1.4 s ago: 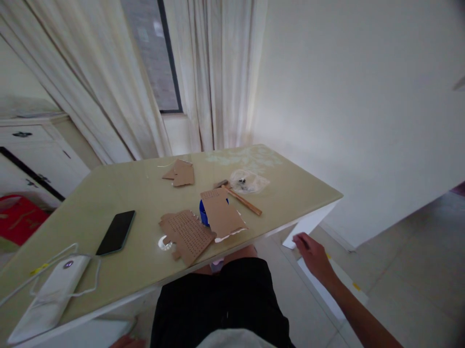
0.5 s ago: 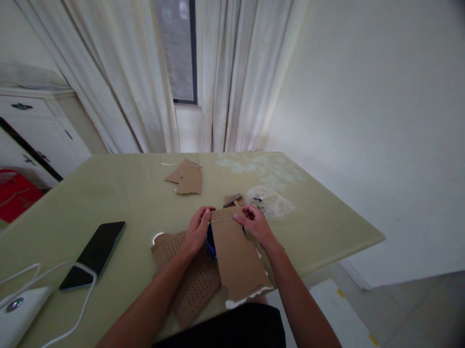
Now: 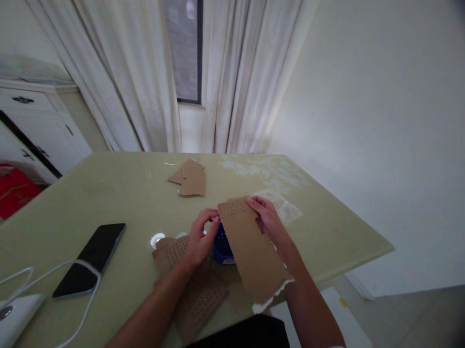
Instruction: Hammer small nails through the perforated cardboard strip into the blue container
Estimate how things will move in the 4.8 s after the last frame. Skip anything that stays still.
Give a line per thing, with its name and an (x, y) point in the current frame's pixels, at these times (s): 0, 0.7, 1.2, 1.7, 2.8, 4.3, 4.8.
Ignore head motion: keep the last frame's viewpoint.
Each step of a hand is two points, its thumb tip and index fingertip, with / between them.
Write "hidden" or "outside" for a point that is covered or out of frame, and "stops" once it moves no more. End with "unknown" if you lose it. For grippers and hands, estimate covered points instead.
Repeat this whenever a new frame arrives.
perforated cardboard strip: (251, 249) (226, 229) (227, 232) (229, 228) (231, 225) (228, 233) (228, 230)
small metal nail: hidden hidden hidden (195, 206) (184, 202) hidden hidden
left hand: (217, 216)/(222, 217) (197, 208)/(196, 207) (196, 211)/(195, 213) (194, 208)/(192, 201) (184, 201)/(181, 204) (195, 216)/(198, 214) (195, 215)/(199, 216)
right hand: (246, 199)/(247, 204) (215, 189)/(213, 194) (215, 198)/(212, 198) (214, 197)/(216, 199) (216, 194)/(221, 199) (214, 202)/(212, 200) (213, 203)/(212, 201)

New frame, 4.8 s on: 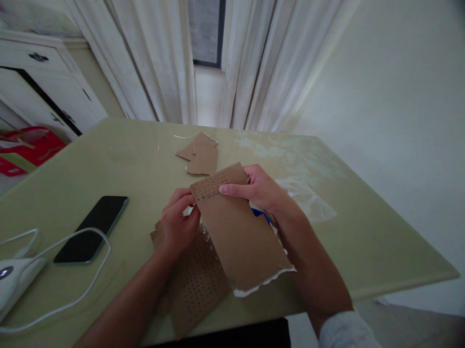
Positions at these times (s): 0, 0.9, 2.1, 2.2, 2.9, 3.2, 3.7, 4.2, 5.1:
small metal nail: hidden hidden hidden hidden hidden hidden (196, 195) (176, 194) hidden
right hand: (221, 192)/(220, 187) (221, 185)/(230, 190) (225, 182)/(223, 180) (222, 187)/(220, 182) (215, 193)/(216, 189) (216, 186)/(220, 186) (217, 186)/(229, 193) (225, 173)/(227, 179) (219, 185)/(219, 181)

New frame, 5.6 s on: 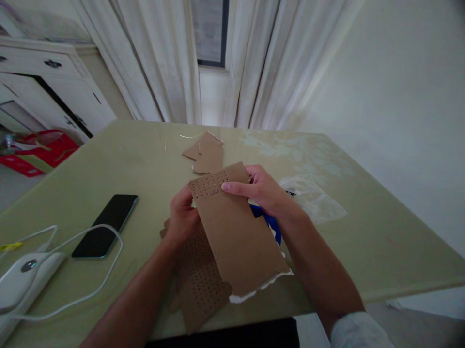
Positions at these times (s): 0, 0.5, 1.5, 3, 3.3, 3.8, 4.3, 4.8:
perforated cardboard strip: (235, 230) (235, 234) (244, 227) (241, 224) (239, 230) (239, 242) (238, 240) (240, 229)
small metal nail: hidden hidden (215, 193) (182, 187) hidden hidden hidden hidden
left hand: (217, 198)/(212, 195) (217, 202)/(211, 204) (214, 195)/(214, 190) (184, 188)/(185, 188) (215, 200)/(215, 195) (221, 205)/(214, 206) (215, 206)/(208, 213) (197, 186)/(196, 176)
right hand: (222, 192)/(221, 186) (223, 197)/(222, 191) (225, 186)/(237, 192) (226, 186)/(232, 186) (225, 191)/(225, 184) (223, 197)/(223, 191) (220, 195)/(226, 195) (224, 183)/(232, 187)

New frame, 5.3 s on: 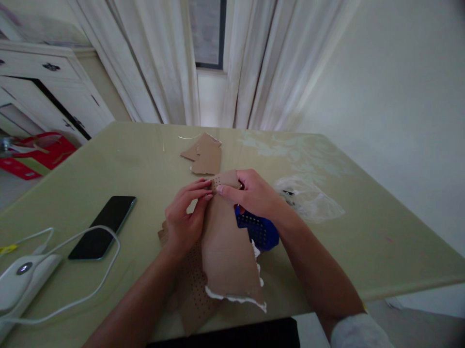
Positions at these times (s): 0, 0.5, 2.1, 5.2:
perforated cardboard strip: (228, 242) (228, 228) (219, 240) (213, 238)
small metal nail: (212, 193) (182, 186) hidden hidden
left hand: (208, 195)/(211, 193) (180, 183)/(179, 184) unknown
right hand: (218, 189)/(229, 195) (222, 184)/(230, 192) (212, 197)/(220, 198) (211, 188)/(217, 188)

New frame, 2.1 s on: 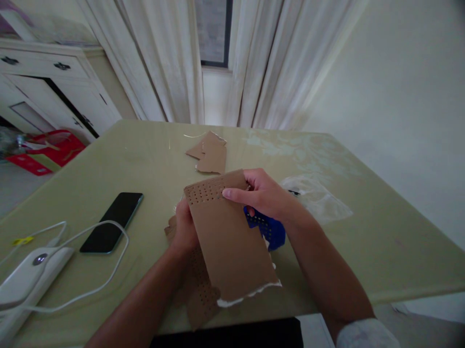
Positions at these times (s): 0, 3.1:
right hand: (220, 195)/(227, 196) (218, 186)/(224, 186)

